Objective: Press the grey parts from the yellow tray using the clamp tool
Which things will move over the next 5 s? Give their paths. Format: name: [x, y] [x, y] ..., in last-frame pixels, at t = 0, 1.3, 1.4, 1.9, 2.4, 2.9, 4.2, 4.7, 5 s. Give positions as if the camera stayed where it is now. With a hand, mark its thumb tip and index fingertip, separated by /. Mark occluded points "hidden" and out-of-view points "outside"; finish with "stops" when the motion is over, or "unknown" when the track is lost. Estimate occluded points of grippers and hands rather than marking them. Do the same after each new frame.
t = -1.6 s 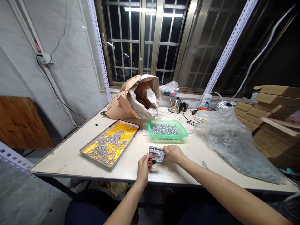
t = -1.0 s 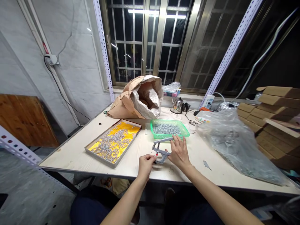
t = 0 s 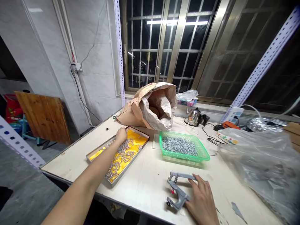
grey metal clamp tool: [180, 192] [178, 190] [178, 189] [177, 191] [176, 188] [167, 179] [172, 186] [172, 185] [171, 183]
small grey part: hidden [167, 191] [168, 190] [168, 193] [169, 190] [158, 182] hidden hidden hidden
left hand: [125, 132]/[126, 131] [172, 194]/[168, 193] [173, 196]/[168, 195] [169, 198]/[167, 198] [170, 191]/[167, 188] [156, 176]/[159, 182] [131, 133]/[132, 133] [129, 132]/[131, 133] [139, 138]/[140, 138]
right hand: [184, 193]/[188, 180] [187, 187]/[187, 171] [187, 188]/[188, 171] [187, 190]/[189, 172] [183, 183]/[186, 173] [173, 178]/[176, 174] [177, 184]/[179, 172] [177, 184]/[179, 172] [175, 181]/[179, 170]

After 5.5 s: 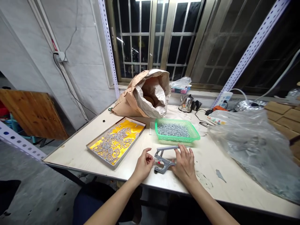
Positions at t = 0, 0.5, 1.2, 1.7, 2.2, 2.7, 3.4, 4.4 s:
left hand: [153, 159]/[152, 149] [157, 165]/[156, 146] [160, 168]/[156, 146] [159, 169]/[153, 148] [159, 168]/[152, 148] [149, 155]/[146, 148] [150, 153]/[150, 157] [126, 122]/[127, 122]
right hand: [175, 159]/[174, 149] [174, 159]/[175, 148] [175, 159]/[176, 148] [173, 158]/[174, 148] [173, 159]/[175, 148] [173, 160]/[173, 158] [172, 154]/[173, 147] [169, 157]/[170, 150]

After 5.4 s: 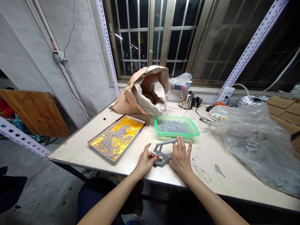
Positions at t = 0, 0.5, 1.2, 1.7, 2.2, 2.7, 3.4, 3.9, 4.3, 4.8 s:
small grey part: [156, 157] [157, 160] [158, 162] [156, 161] [149, 154] [151, 156] hidden hidden hidden hidden
small grey part: hidden hidden hidden hidden hidden hidden hidden hidden [154, 152] [160, 160]
left hand: [156, 159]/[151, 144] [159, 161]/[156, 143] [159, 165]/[154, 144] [158, 162]/[150, 143] [144, 149]/[147, 152] [149, 154]/[150, 157] [142, 121]/[141, 121] [128, 121]/[127, 121] [153, 150]/[150, 140] [160, 161]/[154, 147]
right hand: [171, 154]/[173, 142] [173, 154]/[174, 142] [173, 154]/[174, 143] [170, 151]/[171, 145] [166, 151]/[167, 149] [168, 152]/[172, 144] [174, 158]/[178, 149] [172, 159]/[176, 149] [174, 156]/[177, 147] [175, 157]/[177, 144]

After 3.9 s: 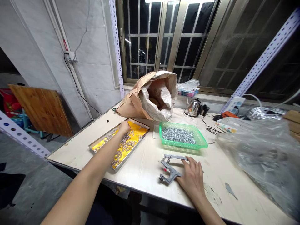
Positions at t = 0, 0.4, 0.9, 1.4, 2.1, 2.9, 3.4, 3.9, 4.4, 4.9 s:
grey metal clamp tool: [172, 170] [172, 171] [173, 171] [172, 172] [168, 163] [169, 169] [172, 171] [168, 169] stops
small grey part: hidden [159, 162] [164, 172] [164, 173] [160, 167] [160, 169] [165, 177] [162, 132] hidden hidden
left hand: [132, 125]/[131, 125] [158, 160]/[155, 149] [165, 174]/[158, 156] [166, 176]/[156, 155] [160, 167]/[161, 173] [159, 171]/[162, 175] [167, 178]/[169, 184] [163, 133]/[163, 134] [136, 131]/[136, 131] unknown
right hand: [177, 171]/[182, 161] [180, 169]/[184, 159] [181, 170]/[184, 155] [181, 167]/[182, 157] [172, 160]/[177, 157] [176, 168]/[182, 157] [180, 172]/[182, 157] [179, 172]/[180, 158] [177, 172]/[179, 158] [178, 173]/[178, 160]

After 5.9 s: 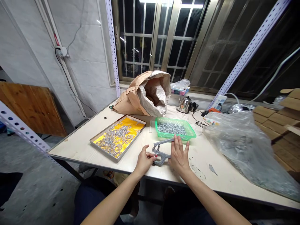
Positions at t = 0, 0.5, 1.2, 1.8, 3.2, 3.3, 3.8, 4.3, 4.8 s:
left hand: [156, 157]/[150, 145] [156, 159]/[153, 143] [152, 155]/[146, 141] [155, 155]/[154, 159] [134, 125]/[136, 127] [135, 128]/[137, 129] [157, 156]/[153, 146] [158, 157]/[154, 145] [157, 159]/[154, 145]
right hand: [168, 153]/[172, 140] [169, 153]/[173, 140] [169, 151]/[170, 146] [164, 148]/[167, 142] [169, 156]/[173, 147] [169, 155]/[173, 147] [170, 152]/[172, 142] stops

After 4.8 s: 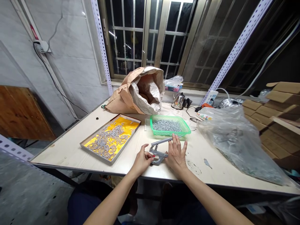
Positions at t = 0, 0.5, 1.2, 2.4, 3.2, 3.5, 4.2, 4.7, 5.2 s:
grey metal clamp tool: [160, 154] [159, 151] [157, 150] [165, 149] [161, 152] stops
small grey part: [153, 157] [150, 154] [151, 153] [158, 119] hidden hidden hidden hidden hidden
small grey part: hidden hidden hidden hidden hidden [148, 149] [154, 156] [154, 157] [154, 158]
left hand: [153, 158]/[149, 145] [149, 153]/[143, 143] [152, 154]/[152, 157] [159, 123]/[157, 122] [130, 128]/[131, 128] [148, 146]/[147, 146] [155, 158]/[152, 144] [154, 159]/[151, 141] [155, 160]/[149, 142]
right hand: [167, 152]/[168, 140] [166, 150]/[167, 146] [161, 146]/[165, 140] [168, 148]/[173, 138] [164, 150]/[170, 140] [166, 150]/[170, 140] stops

